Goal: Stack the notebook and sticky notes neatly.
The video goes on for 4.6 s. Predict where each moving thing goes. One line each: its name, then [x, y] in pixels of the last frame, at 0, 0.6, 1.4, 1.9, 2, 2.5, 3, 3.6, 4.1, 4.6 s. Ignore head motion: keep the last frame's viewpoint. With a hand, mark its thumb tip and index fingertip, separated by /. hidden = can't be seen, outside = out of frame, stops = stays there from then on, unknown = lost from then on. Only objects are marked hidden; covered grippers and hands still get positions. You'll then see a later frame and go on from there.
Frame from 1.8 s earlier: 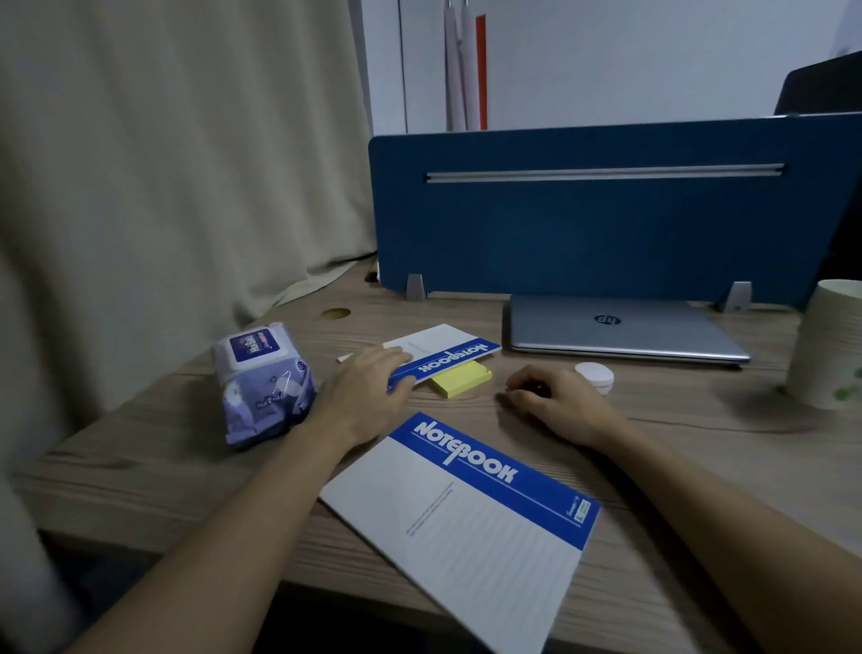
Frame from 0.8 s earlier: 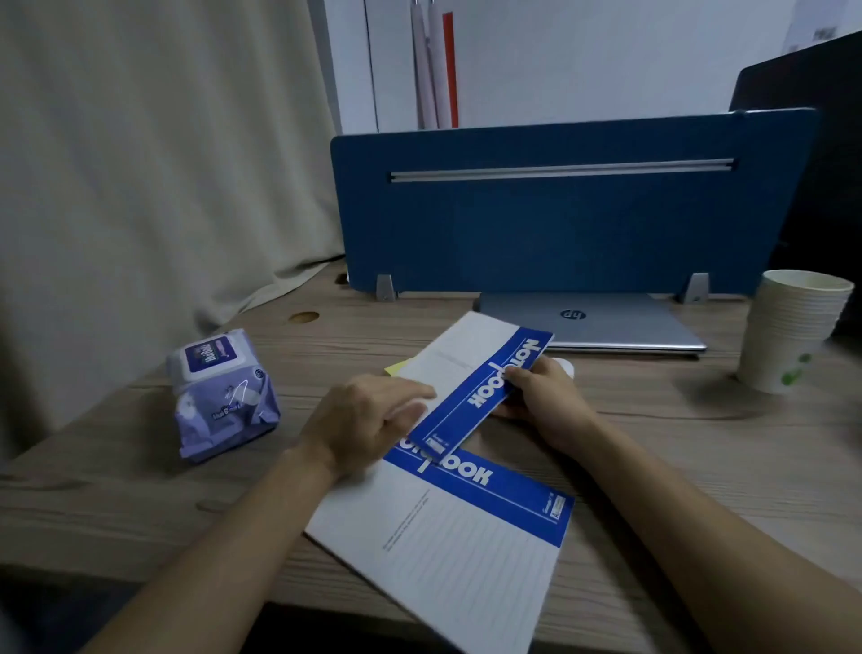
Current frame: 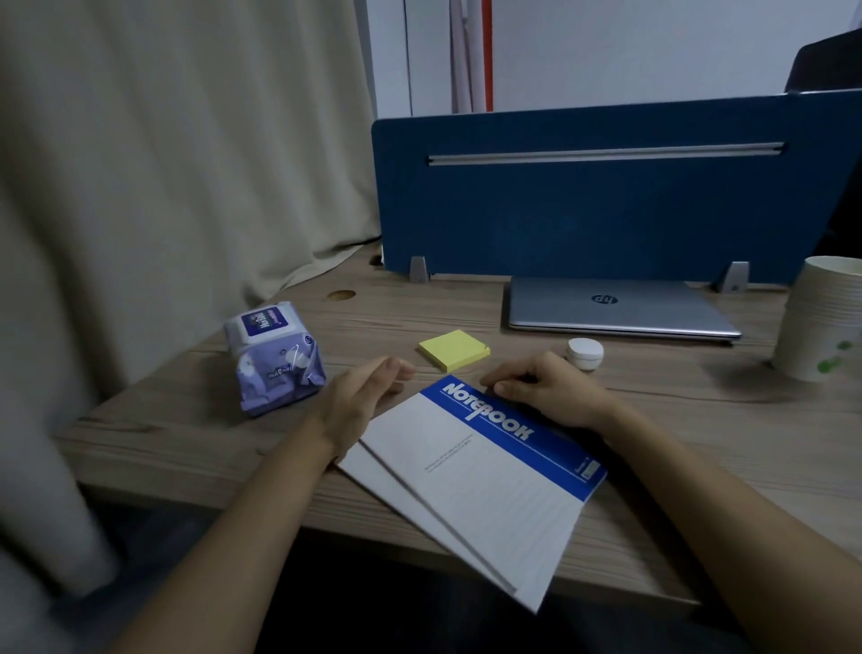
white and blue notebook: [478, 472] [480, 483] [431, 415] [436, 345] [450, 332] [461, 300] [458, 252] [447, 253] [461, 281] [463, 302]
white and blue notebook: [438, 519] [466, 489] [431, 428] [431, 350] [450, 335] hidden hidden hidden hidden hidden
left hand: [394, 356]/[417, 372] [404, 479]/[391, 416] [366, 393]/[364, 392] [383, 373]/[388, 348] [395, 360]/[398, 335] [420, 357]/[412, 318] [418, 303]/[410, 279] [413, 292]/[416, 285] [422, 299]/[430, 285] [427, 313]/[436, 307]
right hand: [496, 385]/[478, 382] [572, 540]/[516, 435] [507, 457]/[479, 397] [489, 414]/[482, 368] [501, 378]/[501, 349] [506, 365]/[508, 336] [505, 321]/[506, 292] [491, 296]/[494, 282] [491, 309]/[502, 289] [472, 321]/[490, 311]

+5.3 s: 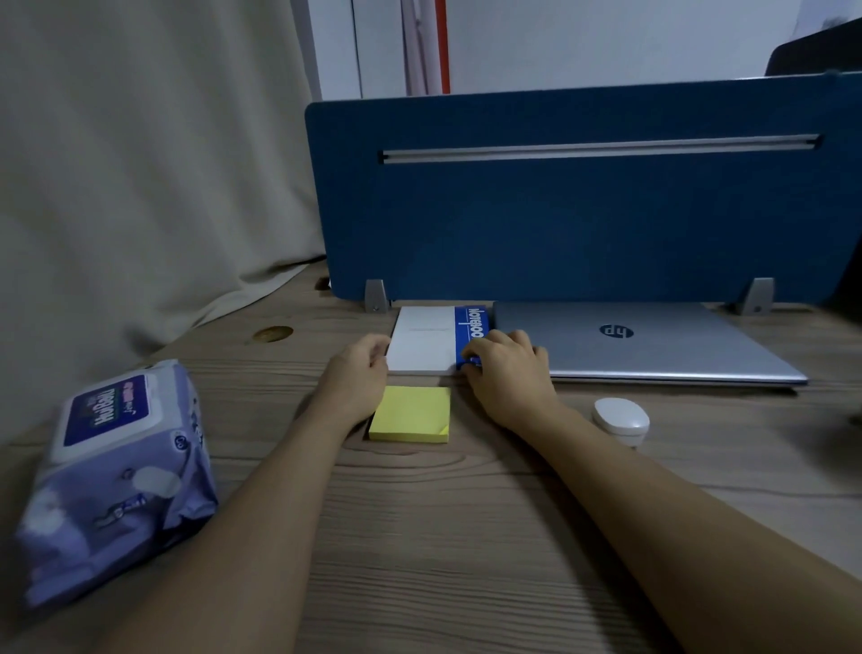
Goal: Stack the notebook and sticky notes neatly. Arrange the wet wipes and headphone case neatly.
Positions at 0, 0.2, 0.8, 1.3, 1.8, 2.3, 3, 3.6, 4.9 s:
yellow sticky note pad: [411, 413] [411, 413] [438, 397] [436, 352] [425, 359] [432, 342] [438, 335] stops
white headphone case: [621, 421] [621, 421] [621, 421] [621, 421] [621, 421] [621, 421] [621, 421] hidden [442, 350]
left hand: [378, 354]/[388, 337] [371, 359]/[382, 349] [375, 389]/[385, 360] [403, 357]/[396, 312] [405, 371]/[391, 328] [413, 346]/[401, 338] [422, 351]/[406, 331] [454, 424]/[442, 387] [417, 373]/[391, 337]
right hand: [466, 359]/[465, 346] [449, 370]/[444, 363] [442, 418]/[453, 353] [451, 367]/[448, 319] [437, 371]/[450, 339] [457, 346]/[461, 350] [485, 347]/[482, 338] [632, 441]/[651, 409] [438, 349]/[451, 337]

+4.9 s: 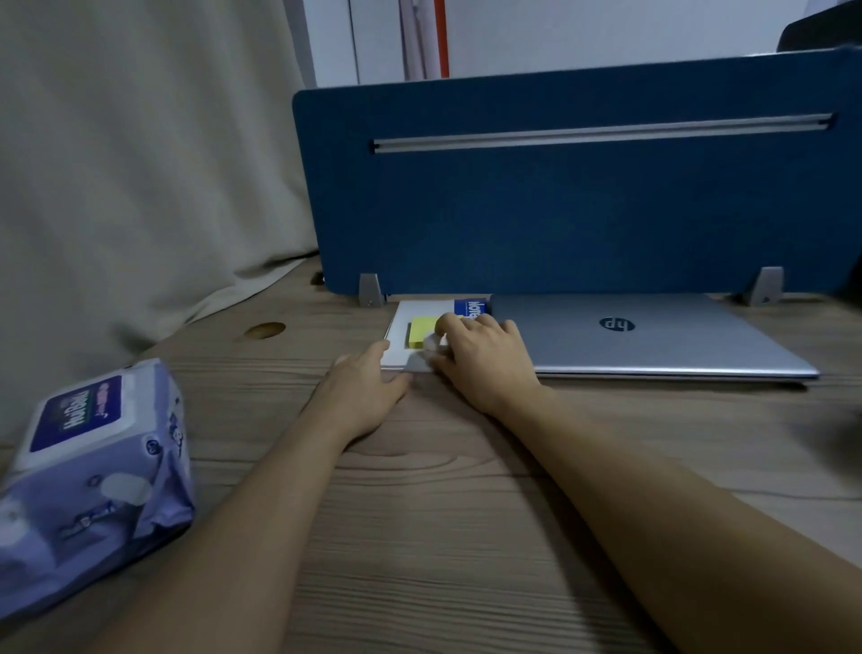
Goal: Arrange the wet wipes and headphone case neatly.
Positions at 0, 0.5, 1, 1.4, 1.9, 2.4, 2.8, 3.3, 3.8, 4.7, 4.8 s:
purple wet wipes pack: [94, 479] [94, 479] [94, 479] [94, 479] [142, 425] [294, 344] [354, 313] [362, 310] [352, 310] stops
left hand: [410, 370]/[384, 334] [396, 391]/[375, 353] [332, 504]/[333, 457] [163, 590]/[133, 505] [204, 481]/[139, 408] [322, 393]/[284, 328] [372, 347]/[350, 294] [377, 349]/[354, 294] [454, 433]/[426, 347] [748, 479]/[707, 383] [740, 457]/[702, 371]
right hand: [431, 345]/[445, 333] [460, 379]/[465, 341] [415, 495]/[428, 467] [366, 558]/[389, 534] [365, 473]/[383, 460] [417, 373]/[429, 351] [419, 350]/[434, 333] [430, 350]/[444, 332] [518, 417]/[525, 381] outside outside

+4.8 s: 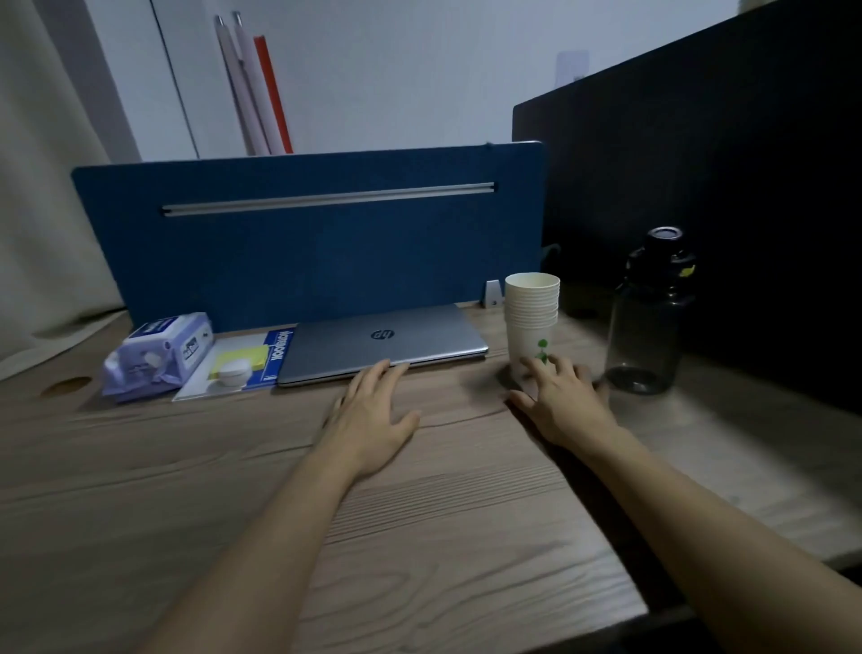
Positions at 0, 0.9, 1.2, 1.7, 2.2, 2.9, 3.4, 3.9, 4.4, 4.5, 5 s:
stack of paper cups: [532, 328] [479, 286] [472, 280] stops
dark translucent water bottle: [651, 314] [651, 314] [651, 314] [651, 314] [651, 314] [647, 317] [588, 307] [539, 284] [519, 268] stops
left hand: [418, 410]/[404, 359] [419, 337]/[414, 343] [418, 337]/[413, 345] [422, 344]/[414, 345] [477, 402]/[458, 374] [503, 427]/[478, 384] [459, 382]/[443, 350] [444, 348]/[435, 335] [446, 340]/[438, 338] stops
right hand: [508, 389]/[522, 359] [496, 337]/[482, 315] [486, 327]/[473, 310] [493, 336]/[492, 315] [540, 388]/[546, 354] [618, 388]/[682, 355] [585, 357]/[618, 345] [537, 329]/[563, 319] [517, 308]/[540, 301] stops

